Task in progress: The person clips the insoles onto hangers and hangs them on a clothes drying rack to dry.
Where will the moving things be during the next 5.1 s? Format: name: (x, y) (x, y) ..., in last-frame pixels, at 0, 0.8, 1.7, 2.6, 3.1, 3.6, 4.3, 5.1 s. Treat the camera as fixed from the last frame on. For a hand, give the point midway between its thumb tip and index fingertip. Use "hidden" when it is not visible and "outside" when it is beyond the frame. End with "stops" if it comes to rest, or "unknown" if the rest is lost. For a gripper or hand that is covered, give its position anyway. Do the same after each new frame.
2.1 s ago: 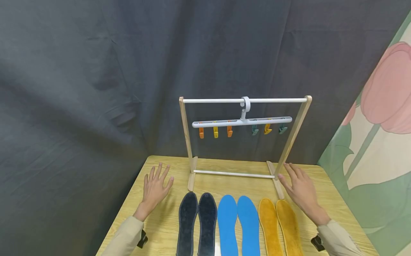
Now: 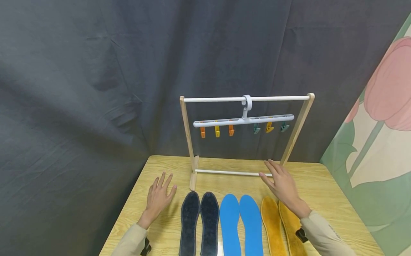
left hand: (179, 181) (181, 183) (182, 185) (182, 188) (183, 189) (182, 189) (184, 191) (185, 194)
right hand: (267, 169) (261, 167) (255, 163) (244, 163) (240, 159) (231, 155) (223, 149) (215, 142)

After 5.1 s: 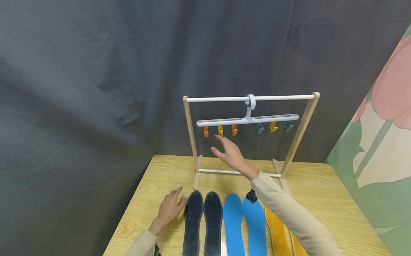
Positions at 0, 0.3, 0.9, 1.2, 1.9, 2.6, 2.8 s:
left hand: (188, 193) (191, 201) (192, 207) stops
right hand: (218, 142) (217, 139) (213, 137) (211, 138) (211, 134) (208, 136) (208, 137)

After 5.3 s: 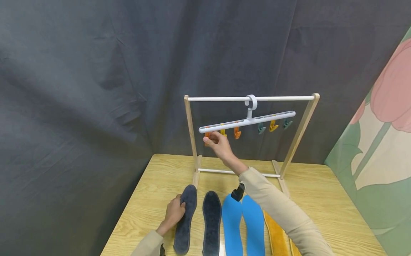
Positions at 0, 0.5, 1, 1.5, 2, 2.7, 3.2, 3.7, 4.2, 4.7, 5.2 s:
dark navy insole: (185, 219) (184, 213) (186, 202) (194, 190) (198, 183) (203, 180) (205, 178) stops
left hand: (188, 199) (188, 193) (190, 184) (196, 176) (200, 173) (204, 170) (206, 167) (205, 167) (205, 166) (206, 166) (205, 170)

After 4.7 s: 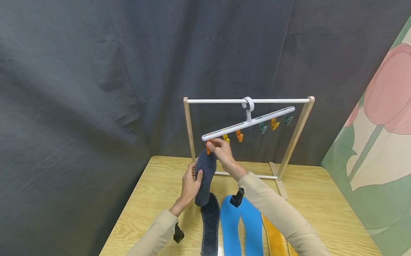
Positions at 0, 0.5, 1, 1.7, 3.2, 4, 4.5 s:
dark navy insole: (205, 177) (206, 177) (208, 173) (212, 168) stops
left hand: (205, 167) (203, 170) (202, 176) (207, 195) (211, 205) stops
right hand: (212, 142) (213, 142) (213, 143) (214, 143) (218, 146) (223, 146) (226, 144)

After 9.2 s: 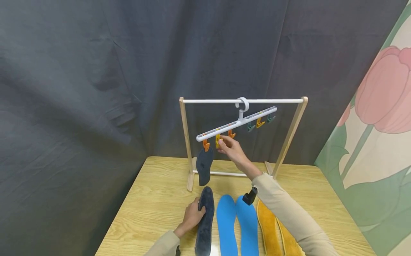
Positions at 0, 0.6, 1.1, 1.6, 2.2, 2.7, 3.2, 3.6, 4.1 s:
dark navy insole: (205, 221) (206, 220) (207, 218) (208, 215) (209, 211) (213, 201) (215, 196) (218, 189) (219, 184)
left hand: (208, 202) (208, 199) (210, 197) (211, 195) (214, 191) (217, 185) (218, 181) (220, 176) (221, 173)

